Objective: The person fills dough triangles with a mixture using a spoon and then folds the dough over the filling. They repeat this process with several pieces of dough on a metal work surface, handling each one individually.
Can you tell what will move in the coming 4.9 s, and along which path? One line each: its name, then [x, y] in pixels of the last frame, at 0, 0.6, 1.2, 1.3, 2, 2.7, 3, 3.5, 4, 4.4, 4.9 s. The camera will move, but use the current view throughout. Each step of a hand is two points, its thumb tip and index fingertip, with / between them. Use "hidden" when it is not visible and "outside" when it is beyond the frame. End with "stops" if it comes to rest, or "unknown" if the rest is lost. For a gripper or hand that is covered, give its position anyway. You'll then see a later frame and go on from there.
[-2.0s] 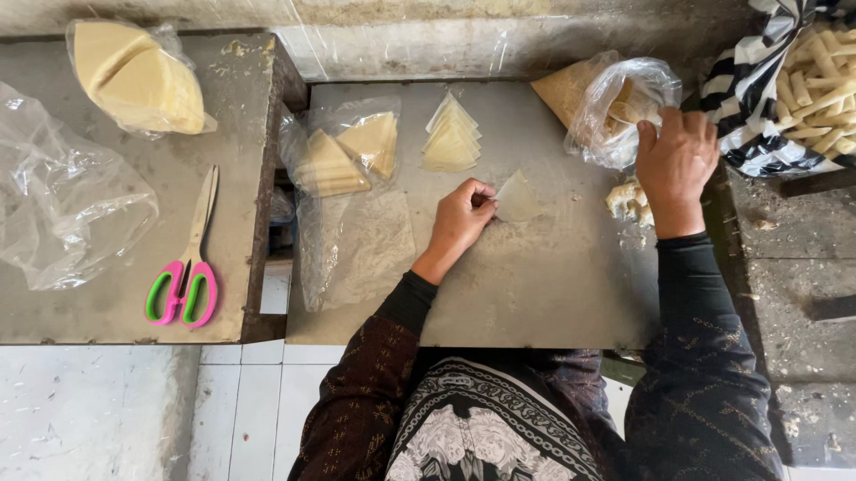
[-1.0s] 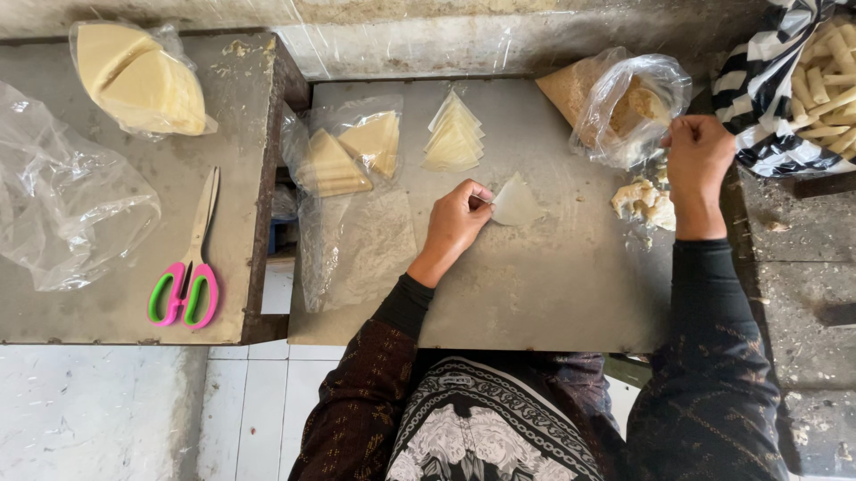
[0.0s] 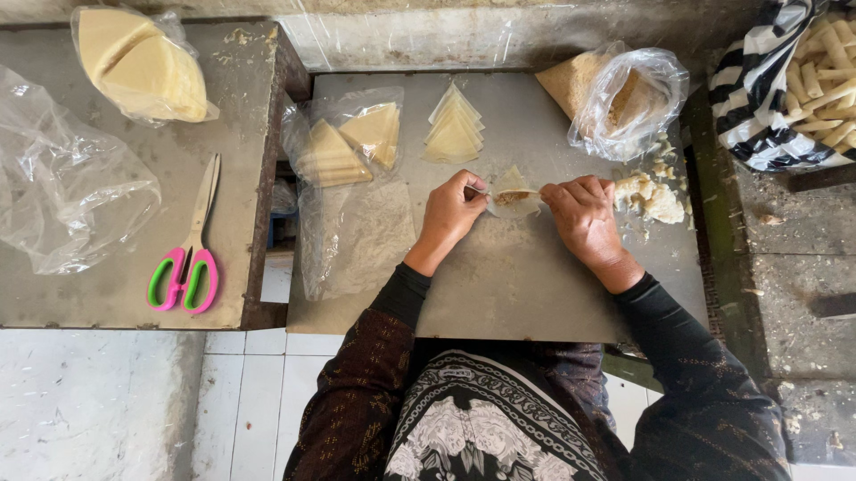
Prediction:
small pale plastic spoon: [528, 194] [552, 178] [620, 113] stops
left hand: [489, 196]/[483, 189] [486, 188]/[482, 186] [490, 189]/[484, 183] [490, 190]/[485, 183] [497, 200]/[493, 185] [498, 202]/[496, 188] [497, 204]/[496, 190] [501, 218]/[500, 201] [504, 211]/[503, 200] [502, 211]/[500, 194] [499, 209]/[501, 204]
right hand: [545, 197]/[545, 190] [569, 182]/[573, 185] [580, 183]/[584, 162] [560, 203]/[558, 184] [540, 217]/[536, 202] [532, 203]/[519, 194] [516, 207]/[514, 198] [522, 210]/[514, 200] [518, 208]/[515, 200] [518, 211]/[515, 204] [514, 218]/[516, 209]

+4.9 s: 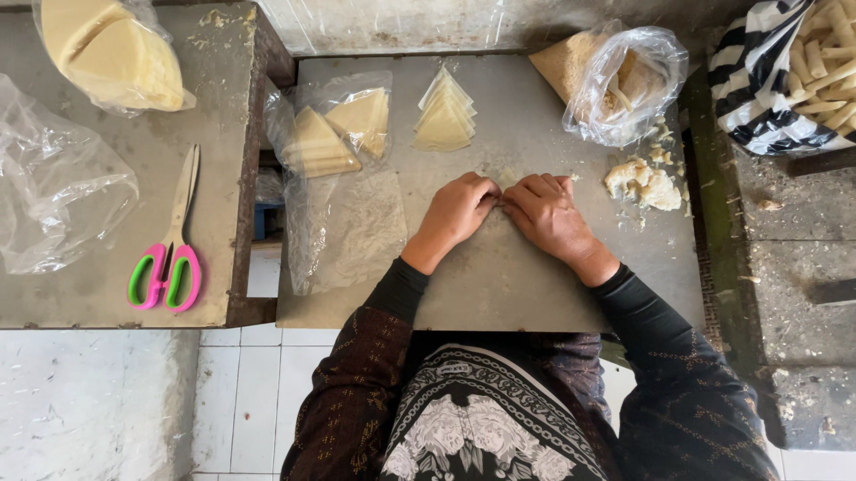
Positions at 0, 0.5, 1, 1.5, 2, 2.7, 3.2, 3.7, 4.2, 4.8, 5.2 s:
thin dough triangle: [500, 192] [499, 190] [502, 191] [501, 186] [498, 180] [508, 166] hidden hidden hidden hidden hidden
thin dough triangle: [441, 130] [441, 130] [441, 130] [441, 130] [441, 130] [441, 130] [441, 130] [441, 130] [442, 114] [539, 96] [513, 157]
left hand: [492, 198]/[494, 192] [495, 195]/[491, 193] [495, 199]/[492, 191] [492, 187]/[489, 185] [492, 178]/[486, 177] [483, 181]/[496, 158] [425, 146]/[412, 130] [425, 141]/[413, 133] [422, 133]/[409, 118] [427, 141]/[427, 125] [476, 166]/[480, 157]
right hand: [509, 208]/[510, 198] [507, 203]/[509, 196] [510, 200]/[509, 186] [510, 194]/[508, 179] [519, 197]/[509, 173] [526, 173]/[513, 148] [645, 98]/[642, 85] [811, 16]/[801, 9] [433, 161]/[434, 138] [548, 86]/[547, 86] [507, 189]/[501, 181]

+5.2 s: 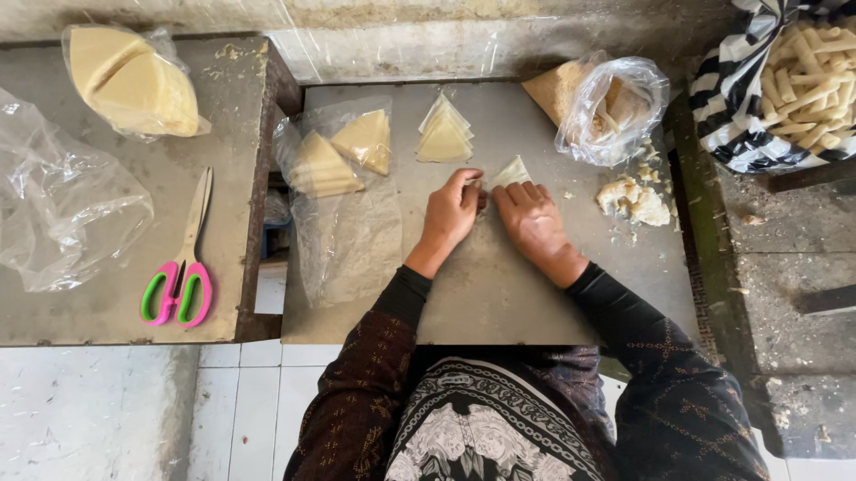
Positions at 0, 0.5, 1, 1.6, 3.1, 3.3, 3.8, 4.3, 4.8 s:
small pale plastic spoon: [606, 119] [607, 121] [616, 117] [619, 115] [519, 190] [518, 191] [569, 163] [608, 112] [608, 112]
thin dough triangle: [511, 175] [515, 186] [515, 186] [510, 192] [501, 199] stops
left hand: [476, 183]/[479, 175] [490, 189]/[478, 183] [501, 190]/[490, 186] [494, 191]/[483, 184] [480, 197]/[474, 193] [480, 197]/[473, 194] [480, 189]/[476, 188] [490, 197]/[483, 189] [490, 201]/[483, 188]
right hand: [506, 204]/[500, 197] [625, 129]/[630, 126] [619, 128]/[629, 123] [635, 120]/[634, 117] [547, 200]/[544, 192] [557, 204]/[545, 194] [601, 176]/[600, 181] [592, 165]/[596, 151] [529, 208]/[519, 197]

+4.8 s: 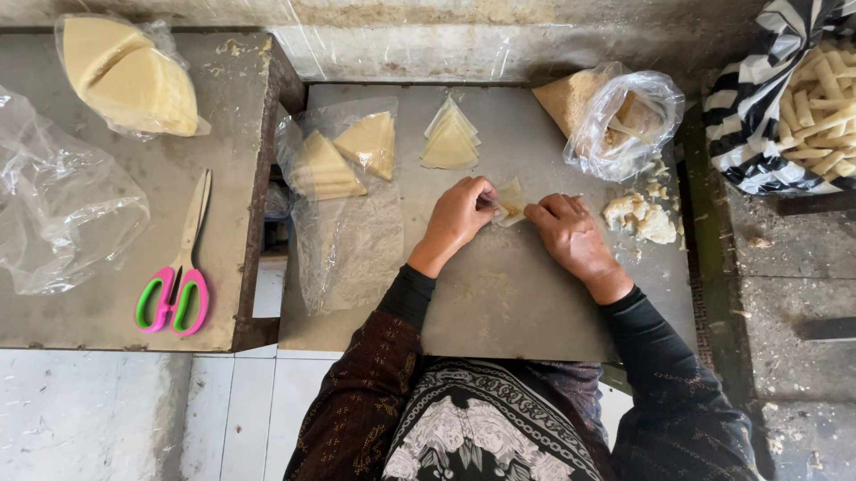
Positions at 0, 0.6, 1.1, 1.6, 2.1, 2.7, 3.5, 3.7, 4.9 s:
left hand: [499, 211]/[492, 197] [504, 210]/[500, 201] [506, 224]/[505, 206] [505, 217]/[504, 210] [506, 216]/[501, 204] [508, 223]/[502, 218] [506, 211]/[498, 209] [508, 214]/[500, 208] [441, 166]/[428, 157]
right hand: [539, 220]/[529, 210] [518, 218]/[519, 207] [523, 223]/[519, 213] [522, 218]/[519, 211] [526, 221]/[523, 213] [520, 223]/[518, 216] [519, 220]/[518, 213] [520, 216]/[518, 208] [541, 198]/[523, 168]

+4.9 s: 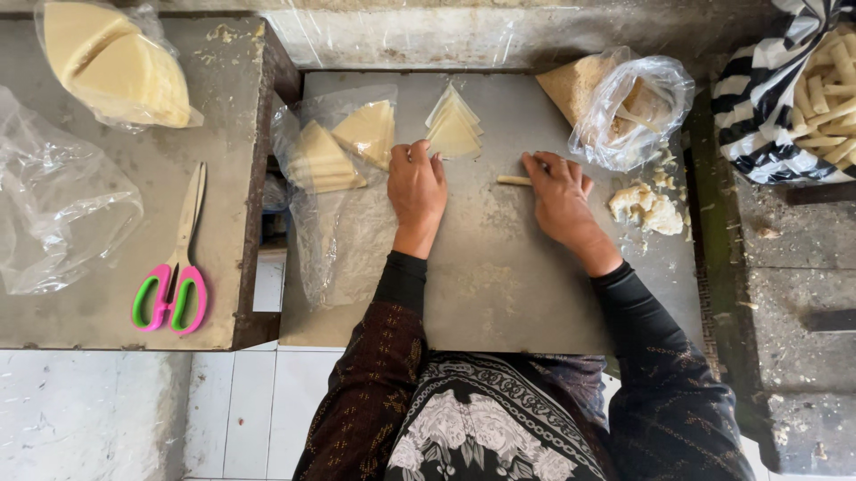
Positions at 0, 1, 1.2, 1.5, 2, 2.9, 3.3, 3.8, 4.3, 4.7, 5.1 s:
small pale plastic spoon: [630, 118] [630, 118] [630, 118] [630, 118] [630, 118] [630, 118] [633, 113] [630, 112] [665, 122] [553, 188] [522, 197]
thin dough triangle: [453, 135] [453, 135] [453, 135] [453, 135] [470, 122] [504, 194] stops
left hand: [439, 156]/[426, 146] [431, 148]/[424, 149] [435, 147]/[427, 149] [429, 140]/[423, 143] [428, 139]/[426, 138] [486, 175]/[483, 176] [486, 190]/[478, 186] stops
right hand: [542, 188]/[524, 157] [850, 110]/outside [819, 64]/[825, 51] [469, 171]/[472, 146] [483, 117]/[486, 121] [529, 189]/[536, 180] [653, 110]/[664, 109] [648, 105]/[648, 114] [689, 135]/[684, 133] [583, 190]/[580, 186] [546, 204]/[546, 199]

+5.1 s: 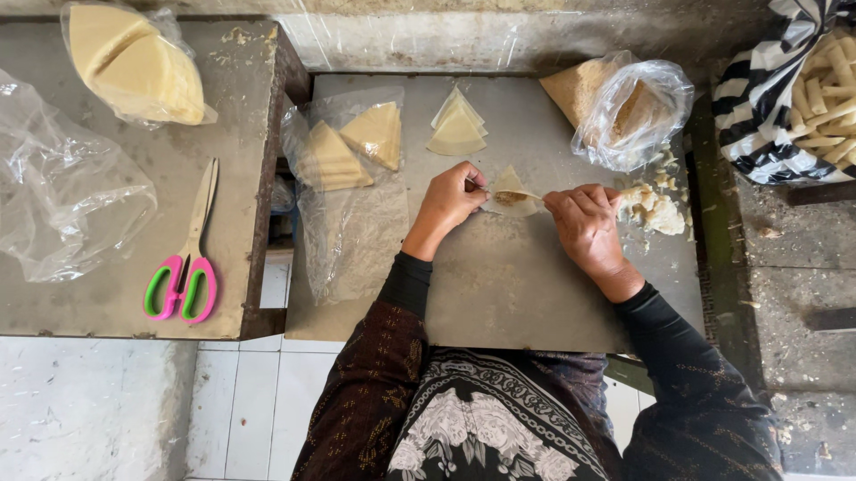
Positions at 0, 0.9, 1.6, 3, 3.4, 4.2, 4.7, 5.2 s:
small pale plastic spoon: [527, 195] [658, 129] [627, 121] stops
left hand: [488, 193]/[481, 186] [489, 189]/[485, 187] [497, 199]/[490, 190] [501, 201]/[499, 194] [497, 187]/[495, 177] [501, 188]/[493, 183] [500, 182]/[494, 182] [501, 175]/[494, 177]
right hand: [549, 204]/[550, 198] [685, 142]/[678, 143] [539, 213]/[531, 202] [511, 209]/[513, 197] [514, 193]/[514, 181] [509, 196]/[512, 189] [513, 190]/[514, 184] [515, 182]/[514, 177]

